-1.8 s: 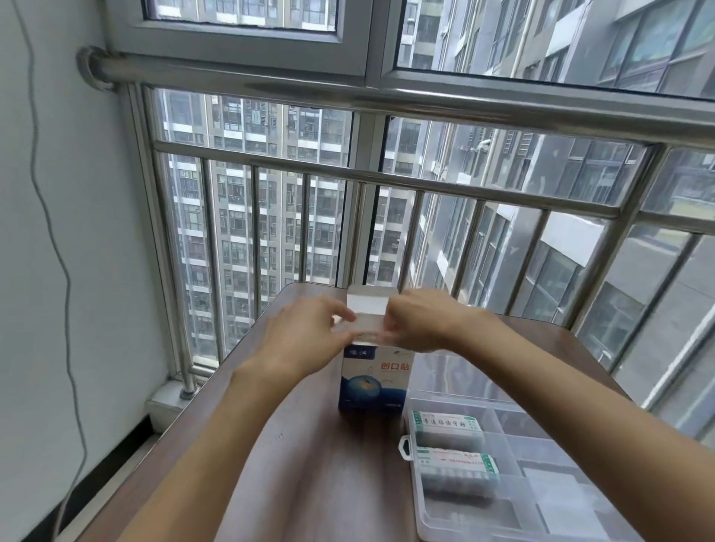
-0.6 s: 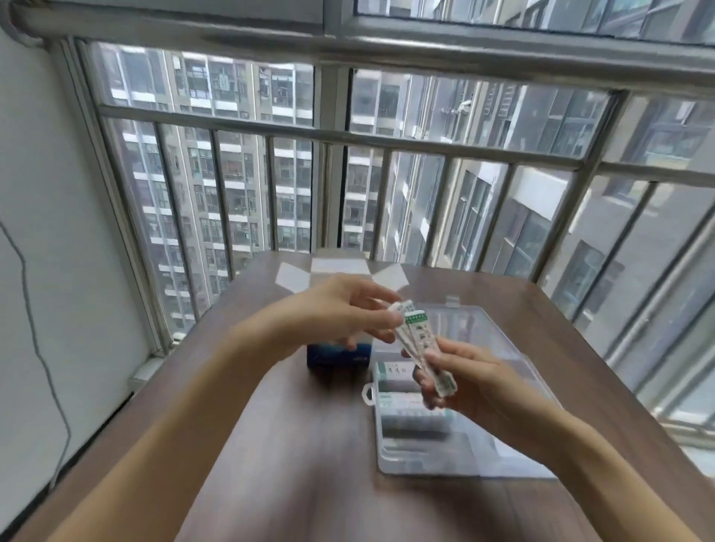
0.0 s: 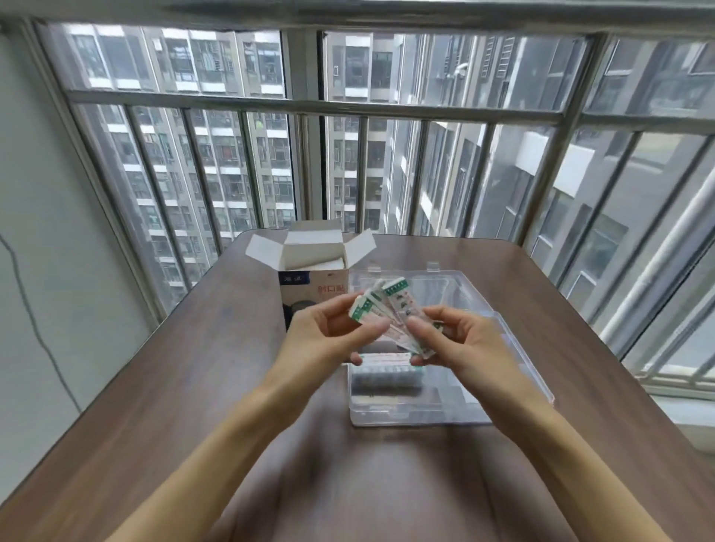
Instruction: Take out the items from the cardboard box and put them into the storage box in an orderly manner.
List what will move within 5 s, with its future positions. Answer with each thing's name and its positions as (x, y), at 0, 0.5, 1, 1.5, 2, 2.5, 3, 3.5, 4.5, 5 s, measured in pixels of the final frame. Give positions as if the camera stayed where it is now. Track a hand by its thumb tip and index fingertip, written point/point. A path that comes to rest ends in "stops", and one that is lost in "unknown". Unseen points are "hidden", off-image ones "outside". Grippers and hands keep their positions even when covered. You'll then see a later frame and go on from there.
blue and white cardboard bandage box: (313, 282) (313, 282) (313, 282) (313, 282) (313, 282) (313, 282) (313, 282) (313, 282) (303, 290) (304, 294)
bunch of wrapped adhesive bandages: (391, 317) (396, 306) (386, 335) (385, 349) (389, 359) (392, 362) (387, 363) stops
left hand: (387, 321)/(386, 301) (381, 324)/(385, 305) (370, 320)/(382, 312) (372, 333)/(369, 327) (383, 360)/(380, 343) (381, 363)/(378, 348) (383, 361)/(375, 354) (327, 288)/(328, 285) (277, 287)/(280, 274) (276, 282)/(276, 269)
right hand: (406, 321)/(396, 315) (420, 311)/(406, 309) (390, 344)/(388, 323) (397, 341)/(394, 337) (397, 351)/(399, 343) (407, 334)/(421, 332) (399, 357)/(418, 345) (367, 279)/(370, 275) (325, 285)/(323, 278) (316, 287)/(323, 294)

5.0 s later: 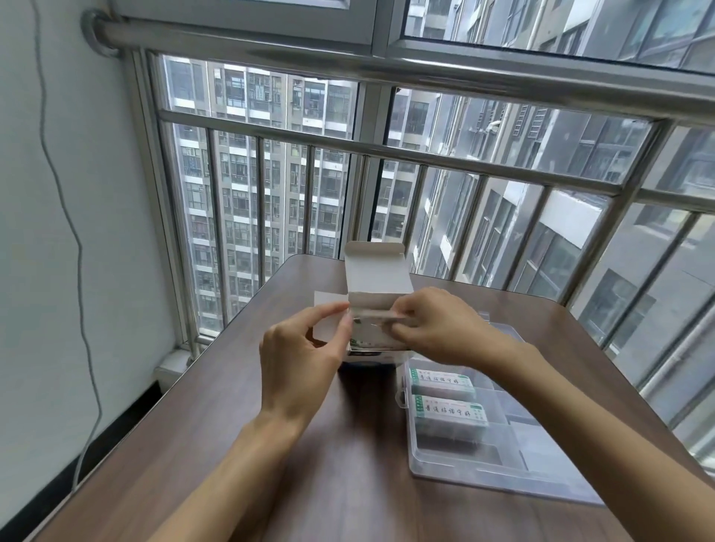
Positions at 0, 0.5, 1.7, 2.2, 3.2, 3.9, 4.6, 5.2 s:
bunch of wrapped adhesive bandages: (375, 329) (380, 295) (448, 352) (464, 381) (394, 343) (425, 348) (453, 377) (448, 361)
left hand: (350, 315)/(352, 302) (328, 310)/(322, 280) (449, 331)/(455, 353) (466, 366)/(476, 368) (385, 321)/(390, 333) (404, 315)/(411, 339) (442, 360)/(451, 379) (436, 349)/(439, 343)
right hand: (385, 325)/(389, 332) (389, 294)/(392, 313) (449, 374)/(450, 378) (485, 361)/(464, 375) (450, 388)/(441, 387) (441, 351)/(435, 338) (475, 385)/(464, 370) (457, 364)/(455, 354)

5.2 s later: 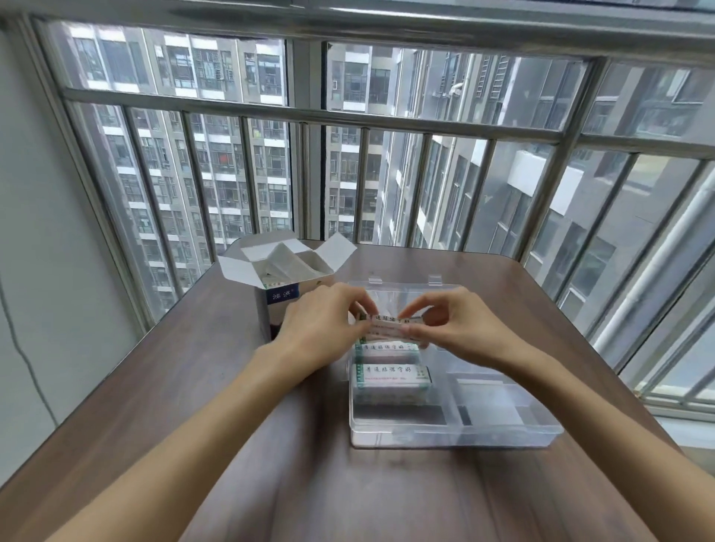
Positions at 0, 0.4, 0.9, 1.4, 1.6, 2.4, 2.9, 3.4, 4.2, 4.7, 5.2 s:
blue and white cardboard bandage box: (290, 291) (290, 291) (290, 291) (290, 291) (290, 291) (290, 291) (290, 291) (290, 291) (283, 305) (280, 313) (284, 307)
bunch of wrapped adhesive bandages: (391, 327) (383, 341) (388, 347) stops
green and white wrapped bandages: (392, 374) (392, 374) (392, 374) (393, 375) (392, 375) (394, 375) (388, 378) (377, 378) stops
bunch of wrapped adhesive bandages: hidden hidden hidden hidden hidden hidden hidden hidden (300, 300) (296, 246) (362, 298)
left hand: (376, 317)/(380, 311) (371, 325)/(376, 324) (371, 338)/(375, 335) (382, 336)/(384, 336) (389, 357)/(391, 354) (379, 368)/(372, 371) (362, 357)/(374, 361) (252, 249)/(252, 237) (280, 301)/(285, 312) (238, 271)/(235, 281) (361, 285)/(365, 291)
right hand: (398, 330)/(397, 320) (391, 336)/(395, 332) (398, 340)/(418, 333) (412, 358)/(440, 369) (408, 360)/(443, 364) (415, 369)/(435, 385) (395, 374)/(394, 366) (331, 282)/(325, 253) (288, 308)/(294, 299) (299, 240)/(296, 240) (367, 294)/(359, 293)

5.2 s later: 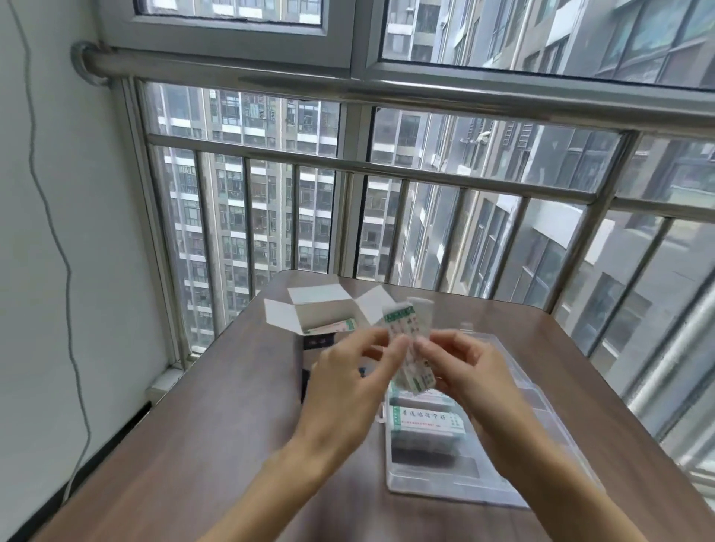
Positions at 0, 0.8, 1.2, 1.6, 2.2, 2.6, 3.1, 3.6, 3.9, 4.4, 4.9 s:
bunch of wrapped adhesive bandages: (410, 344) (394, 387) (377, 384) (371, 382) (373, 382) (373, 381) (397, 387) (410, 389) (380, 371) (376, 374) (393, 375)
green and white wrapped bandages: hidden (478, 366) (466, 402) (457, 437) (429, 467) (427, 474) (432, 478) (432, 478) (432, 478) hidden hidden
green and white wrapped bandages: hidden hidden hidden hidden hidden hidden hidden (435, 382) (455, 389) (420, 462) (431, 472)
left hand: (412, 334)/(413, 338) (389, 374)/(407, 365) (372, 374)/(388, 361) (366, 370)/(382, 356) (370, 370)/(386, 355) (370, 369)/(384, 355) (410, 381)/(406, 366) (418, 390)/(425, 374) (390, 365)/(397, 358) (382, 368)/(390, 363) (405, 368)/(415, 365)
right hand: (414, 341)/(405, 339) (489, 366)/(478, 361) (472, 407)/(465, 381) (464, 451)/(453, 421) (433, 447)/(420, 447) (422, 446)/(400, 452) (405, 400)/(420, 386) (426, 376)/(417, 379) (453, 388)/(438, 389) (419, 452)/(415, 453) (406, 382)/(400, 384)

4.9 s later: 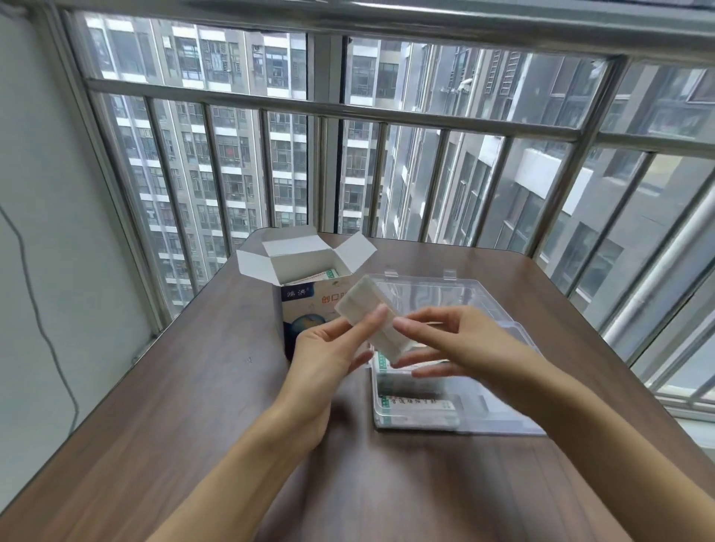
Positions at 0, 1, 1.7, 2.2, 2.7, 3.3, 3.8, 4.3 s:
blue and white cardboard bandage box: (311, 296) (311, 296) (311, 296) (311, 296) (311, 296) (315, 302) stops
bunch of wrapped adhesive bandages: (375, 318) (428, 395) (417, 410) stops
left hand: (387, 310)/(398, 308) (436, 393)/(426, 383) (423, 416)/(421, 376) (421, 416)/(416, 379) (425, 422)/(417, 379) (289, 290)/(291, 285) (292, 279)/(297, 277) (284, 282)/(297, 278)
right hand: (389, 325)/(384, 328) (437, 389)/(423, 382) (415, 384)/(407, 384) (461, 396)/(483, 413) (446, 382)/(449, 386) (332, 260)/(322, 259) (332, 304)/(334, 295) (333, 282)/(322, 282)

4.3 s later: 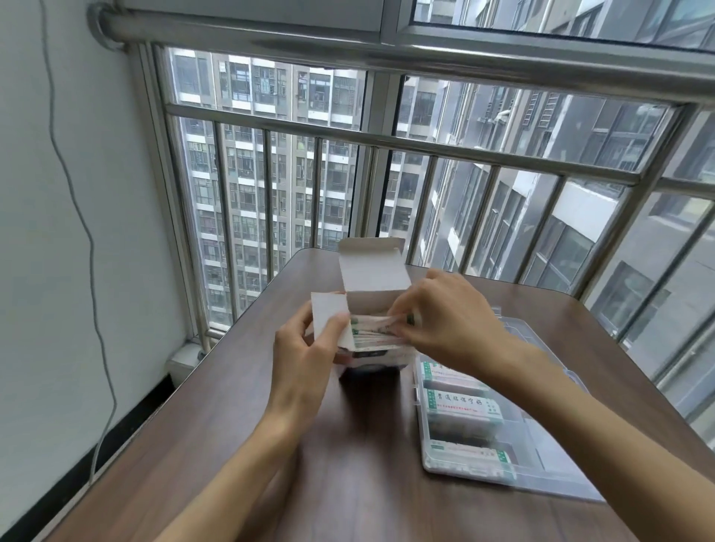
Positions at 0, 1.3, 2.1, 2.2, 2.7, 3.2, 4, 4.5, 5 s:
blue and white cardboard bandage box: (372, 331) (416, 347) stops
bunch of wrapped adhesive bandages: (378, 331) (479, 372) (470, 374) (476, 370) (462, 376) (465, 378) (478, 378) (472, 440) (469, 454)
left hand: (341, 309)/(354, 306) (485, 373)/(494, 369) (462, 374)/(476, 391) (455, 372)/(476, 388) (468, 367)/(465, 377) (461, 367)/(472, 383) (475, 364)/(461, 343) (455, 421)/(468, 427) (480, 443)/(470, 433)
right hand: (387, 313)/(376, 312) (493, 379)/(483, 389) (491, 379)/(492, 377) (498, 378)/(500, 373) (491, 390)/(491, 365) (481, 392)/(476, 374) (480, 384)/(468, 376) (482, 438)/(459, 420) (471, 426)/(467, 417)

